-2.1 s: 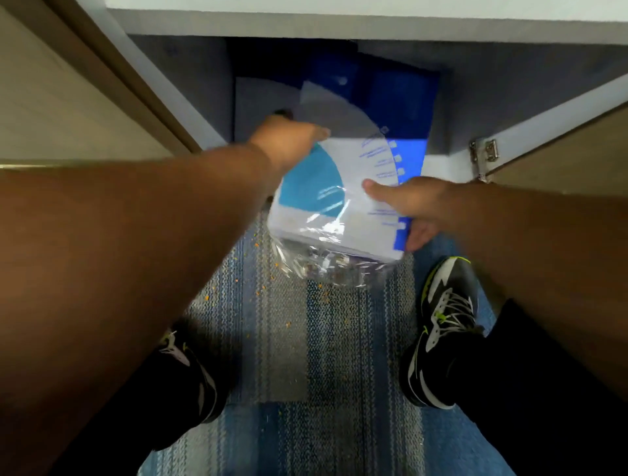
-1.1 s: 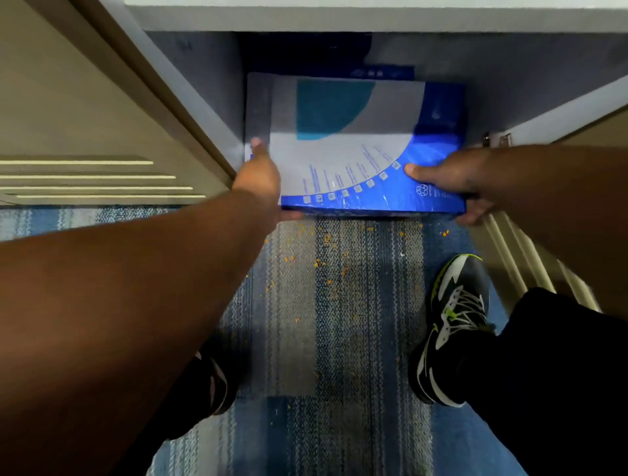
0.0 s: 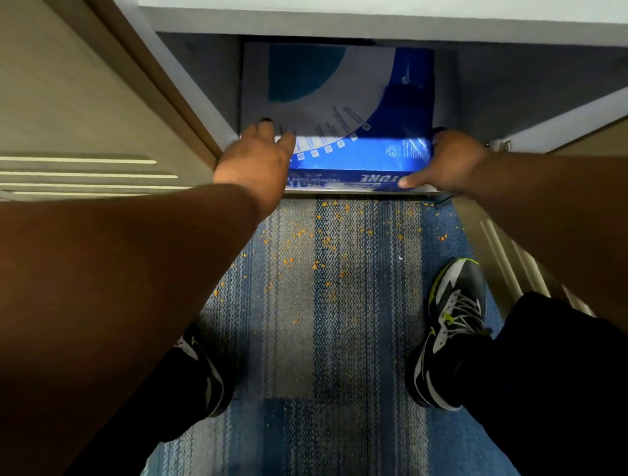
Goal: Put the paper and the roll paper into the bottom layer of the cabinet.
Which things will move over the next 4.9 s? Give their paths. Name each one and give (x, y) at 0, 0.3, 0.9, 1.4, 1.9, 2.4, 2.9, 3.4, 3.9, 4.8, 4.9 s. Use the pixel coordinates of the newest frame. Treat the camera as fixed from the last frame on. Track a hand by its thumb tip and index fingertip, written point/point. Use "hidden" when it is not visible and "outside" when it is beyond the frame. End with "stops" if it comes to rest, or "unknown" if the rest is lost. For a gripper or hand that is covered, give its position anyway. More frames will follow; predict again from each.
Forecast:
blue and white paper ream with teal patch: (339, 113) (339, 107) (360, 116) stops
blue and white FORTUNE paper ream: hidden hidden hidden hidden hidden hidden hidden hidden hidden outside (438, 473)
left hand: (260, 170)/(279, 131) (271, 176)/(278, 131) (211, 269)/(228, 238) unknown
right hand: (392, 188)/(424, 162) (403, 180)/(435, 146) (487, 294)/(495, 268) unknown

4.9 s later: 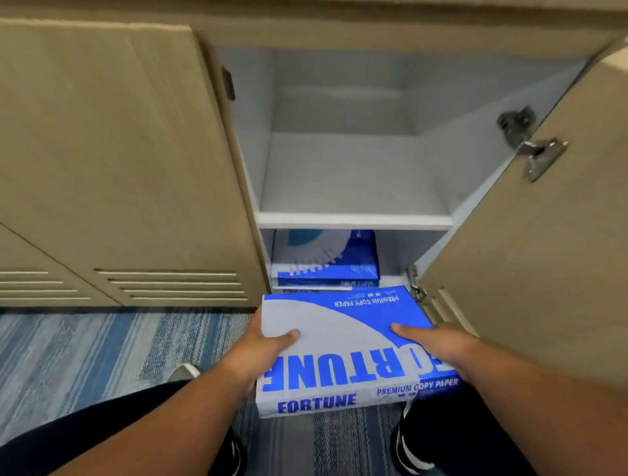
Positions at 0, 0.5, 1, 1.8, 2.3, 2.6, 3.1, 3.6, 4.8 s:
blue and white FORTUNE paper ream: (353, 348) (345, 260) (331, 255) (324, 245) (329, 247) stops
left hand: (299, 335)/(284, 313) (311, 255)/(293, 244) (295, 276)/(300, 249) (281, 287)/(289, 260) (297, 279)/(294, 265) (315, 158)/(319, 151) outside outside outside
right hand: (389, 327)/(405, 347) (380, 249)/(394, 268) (372, 285)/(385, 250) (356, 293)/(369, 260) (373, 284)/(391, 284) (532, 143)/(523, 164) outside outside outside

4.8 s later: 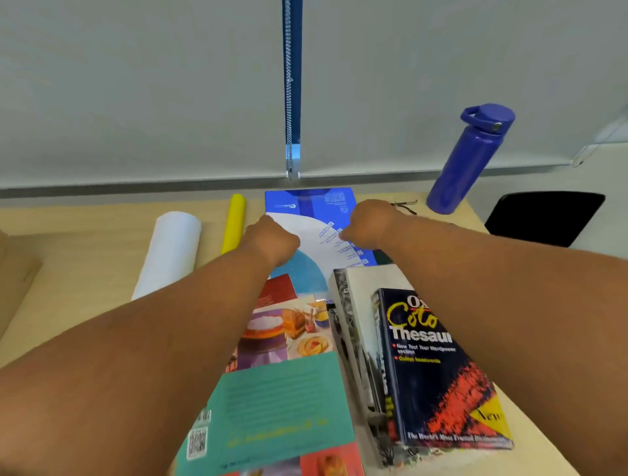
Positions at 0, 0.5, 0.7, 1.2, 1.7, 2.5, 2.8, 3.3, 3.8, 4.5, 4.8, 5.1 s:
blue and white paper ream with teal patch: (314, 236) (315, 238) (317, 234) (342, 116) outside outside outside outside outside outside outside outside
left hand: (295, 237)/(281, 230) (299, 220)/(291, 227) (303, 214)/(296, 224) (311, 106)/(286, 106) outside outside outside outside outside outside outside outside/(378, 471)
right hand: (346, 226)/(358, 235) (345, 246)/(356, 243) (342, 238)/(355, 240) (361, 139)/(387, 135) outside outside outside outside outside outside outside outside

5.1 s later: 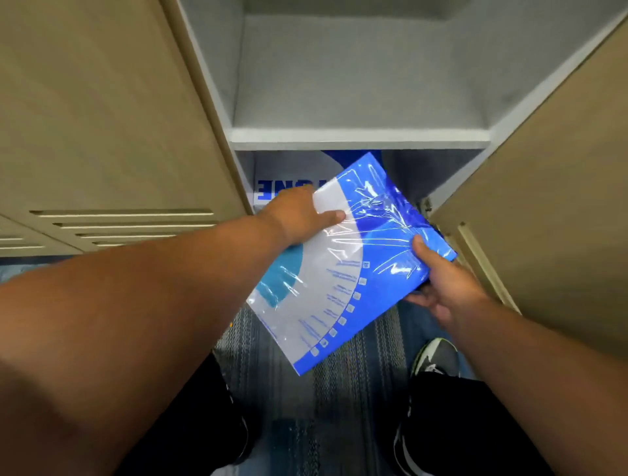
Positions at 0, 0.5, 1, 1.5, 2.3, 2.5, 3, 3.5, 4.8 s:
blue and white paper ream with teal patch: (345, 263) (343, 209) (328, 181) (324, 177) (316, 177) stops
left hand: (343, 211)/(321, 198) (352, 282)/(348, 211) (279, 199)/(287, 178) (279, 193)/(278, 186) (271, 224)/(282, 205) (270, 213)/(282, 201) outside unknown
right hand: (410, 239)/(402, 244) (415, 195)/(402, 205) (368, 200)/(410, 193) (365, 193)/(376, 172) (369, 233)/(381, 233) (377, 231)/(395, 233) outside unknown

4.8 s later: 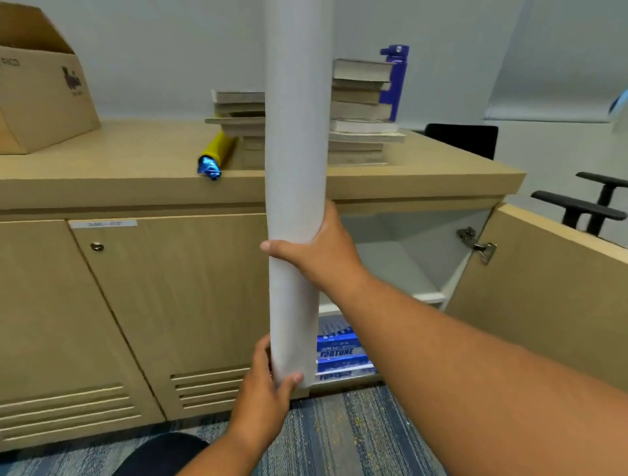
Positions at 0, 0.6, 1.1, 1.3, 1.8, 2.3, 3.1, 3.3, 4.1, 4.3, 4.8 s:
white paper roll: (296, 191) (473, 303) (442, 365) (425, 367) (421, 351) (421, 412) (420, 380) (422, 377) (410, 365) (403, 341) (400, 340)
left hand: (303, 374)/(281, 333) (471, 377)/(447, 340) (443, 412)/(432, 387) (435, 425)/(424, 396) (427, 393)/(422, 375) (433, 411)/(428, 397) (422, 344)/(409, 360) (403, 336)/(396, 336) (390, 338)/(405, 324) (395, 335)/(398, 315) (394, 338)/(398, 315)
right hand: (263, 244)/(306, 200) (451, 296)/(481, 269) (428, 367)/(442, 344) (418, 376)/(428, 355) (411, 367)/(422, 346) (429, 395)/(430, 388) (419, 407)/(426, 392) (415, 387)/(421, 375) (410, 398)/(422, 410) (405, 360)/(414, 362) (398, 360)/(400, 356)

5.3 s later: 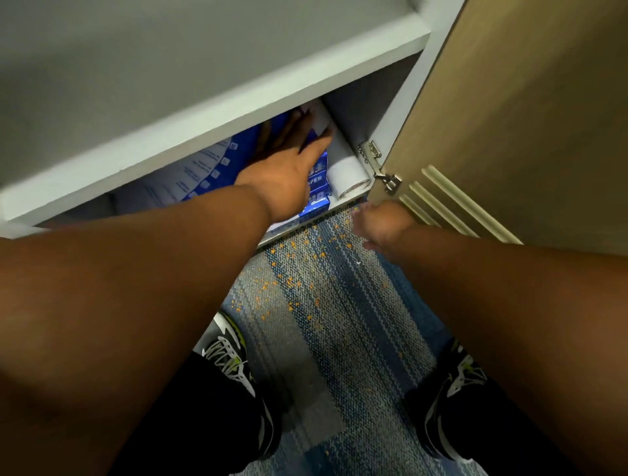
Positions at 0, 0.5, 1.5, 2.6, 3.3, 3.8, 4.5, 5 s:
yellow paper roll: hidden hidden hidden hidden hidden (399, 351) (391, 252) (356, 194)
left hand: (305, 182)/(327, 124) (107, 265)/(152, 190) unknown
right hand: (360, 209)/(364, 210) (311, 258)/(309, 269) unknown

